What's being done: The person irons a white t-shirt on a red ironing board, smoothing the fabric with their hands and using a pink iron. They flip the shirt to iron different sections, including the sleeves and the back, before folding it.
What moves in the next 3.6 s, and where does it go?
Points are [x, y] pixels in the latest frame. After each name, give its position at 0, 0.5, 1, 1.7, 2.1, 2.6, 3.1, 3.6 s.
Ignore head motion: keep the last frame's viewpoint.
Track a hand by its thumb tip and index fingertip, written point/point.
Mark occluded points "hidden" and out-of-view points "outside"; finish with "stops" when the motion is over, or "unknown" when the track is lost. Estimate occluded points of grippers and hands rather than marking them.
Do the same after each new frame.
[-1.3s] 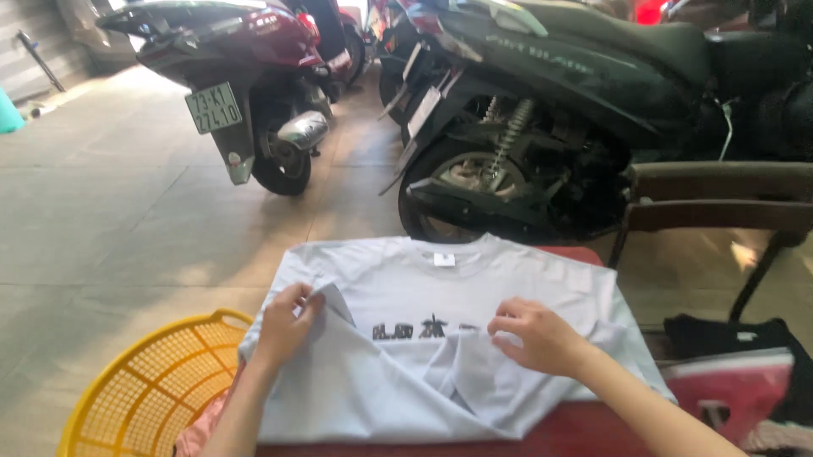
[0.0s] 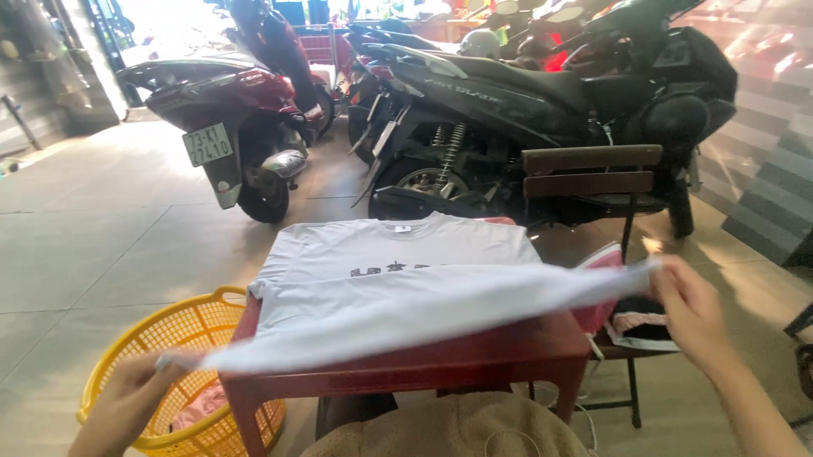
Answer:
white printed t-shirt: [400, 282] [404, 352] [403, 331] [409, 316] [406, 315] [407, 308] [408, 316] [410, 320]
left hand: [187, 356]/[212, 353] outside [207, 370]/[189, 370] [258, 302]/[251, 308] [231, 309]/[225, 329] [236, 402]/[234, 398] [216, 428]/[209, 413] [204, 425]/[209, 398]
right hand: [657, 270]/[642, 264] [716, 413]/[699, 422] [635, 324]/[626, 335] [552, 297]/[556, 300] [572, 305]/[581, 323] [569, 395]/[563, 391] [609, 394]/[623, 392] [636, 381]/[625, 370]

